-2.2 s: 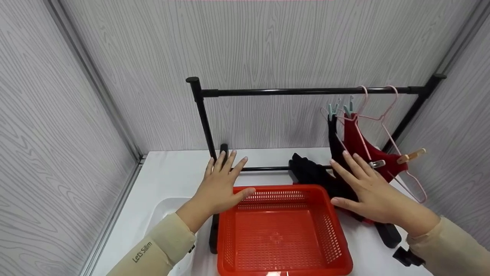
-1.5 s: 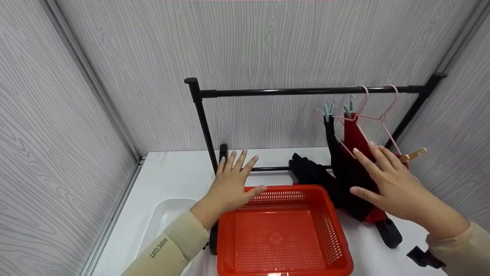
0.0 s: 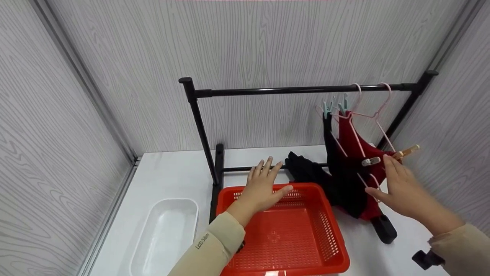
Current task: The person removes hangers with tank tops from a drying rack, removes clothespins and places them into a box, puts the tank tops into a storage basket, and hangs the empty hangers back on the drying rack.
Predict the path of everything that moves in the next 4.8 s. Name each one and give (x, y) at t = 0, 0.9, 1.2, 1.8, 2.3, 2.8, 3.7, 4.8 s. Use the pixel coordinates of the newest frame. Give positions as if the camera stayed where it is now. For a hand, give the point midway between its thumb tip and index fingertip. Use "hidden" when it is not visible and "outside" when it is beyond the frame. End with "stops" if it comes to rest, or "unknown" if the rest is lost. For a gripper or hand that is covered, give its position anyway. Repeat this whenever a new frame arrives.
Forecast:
black tank top: (337, 178) (337, 178) (337, 178) (339, 177) (335, 174) (329, 171) (326, 172) (314, 163)
pink wire hanger: (353, 129) (353, 129) (353, 129) (352, 128) (344, 125) (337, 128) (323, 133) (329, 129)
teal clothespin: (327, 109) (327, 109) (327, 109) (317, 109) (302, 110) (291, 115) (271, 122) (274, 114)
white clothespin: (371, 162) (371, 162) (371, 162) (384, 153) (381, 153) (378, 154) (371, 156) (375, 156)
left hand: (284, 170) (294, 167) (293, 163) unknown
right hand: (370, 168) (363, 167) (367, 167) (377, 161) (376, 159) (373, 162) (366, 166) (369, 165)

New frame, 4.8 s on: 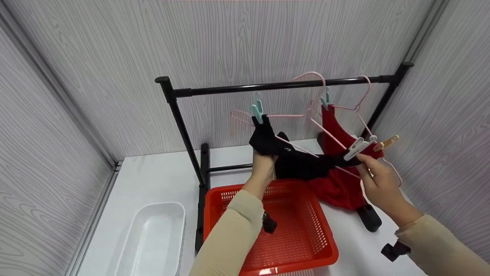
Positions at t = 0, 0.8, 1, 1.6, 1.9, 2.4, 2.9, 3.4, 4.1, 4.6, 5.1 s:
black tank top: (297, 163) (294, 173) (294, 174) (294, 178) (294, 180) (295, 179) (297, 177) (296, 173) (292, 172) (290, 171) (288, 171)
teal clothespin: (257, 111) (257, 104) (256, 107) (254, 118) (252, 121) (253, 121) (258, 118) (257, 118) (256, 118) (253, 117) (254, 114)
left hand: (268, 138) (262, 149) (262, 158) (266, 178) (268, 177) (263, 181) (265, 168) (261, 157) (256, 153) stops

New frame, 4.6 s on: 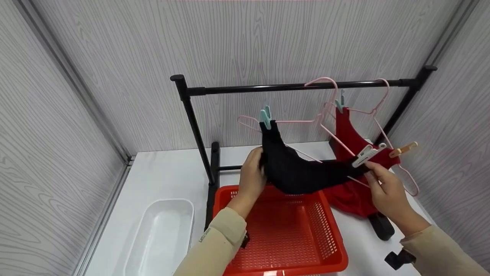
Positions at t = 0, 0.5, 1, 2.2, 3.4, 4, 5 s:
black tank top: (301, 173) (299, 174) (299, 178) (297, 193) (295, 192) (295, 183) (292, 192)
pink wire hanger: (322, 128) (324, 125) (322, 126) (312, 135) (312, 136) (319, 132) (312, 136)
teal clothespin: (266, 117) (266, 115) (265, 115) (258, 128) (259, 130) (264, 123) (258, 130)
left hand: (262, 153) (265, 152) (266, 170) (258, 185) (254, 177) (257, 166) (260, 178)

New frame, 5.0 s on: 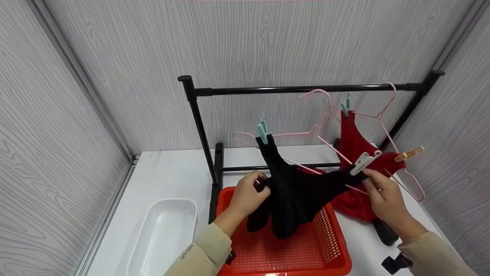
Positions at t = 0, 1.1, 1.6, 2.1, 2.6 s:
black tank top: (296, 194) (290, 200) stops
pink wire hanger: (317, 139) (306, 149) stops
teal clothespin: (263, 132) (254, 145) stops
white clothespin: (364, 163) (355, 168) stops
left hand: (264, 179) (258, 187) (254, 170) (249, 147) (247, 139)
right hand: (358, 172) (351, 177) stops

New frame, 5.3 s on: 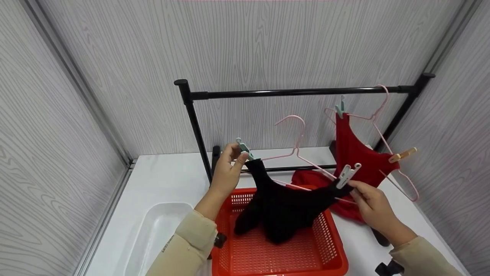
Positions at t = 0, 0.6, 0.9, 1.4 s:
teal clothespin: (244, 149) (240, 149) (236, 150) (225, 154)
left hand: (243, 148) (241, 148) (236, 150) (227, 154)

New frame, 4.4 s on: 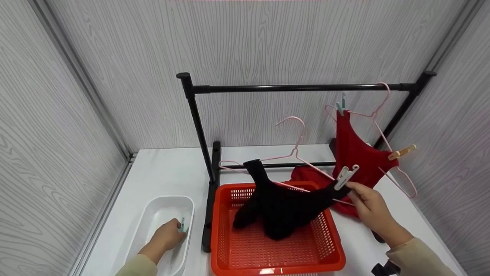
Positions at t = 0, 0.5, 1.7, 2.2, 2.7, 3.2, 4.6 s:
black tank top: (284, 205) (284, 206) (284, 206) (284, 206) (284, 207) (283, 207) (294, 217)
pink wire hanger: (296, 159) (297, 159) (296, 160) (296, 160) (296, 160) (294, 160) (287, 156)
left hand: (180, 228) (181, 223) (183, 199) (194, 183) (209, 174) (234, 164) (313, 160)

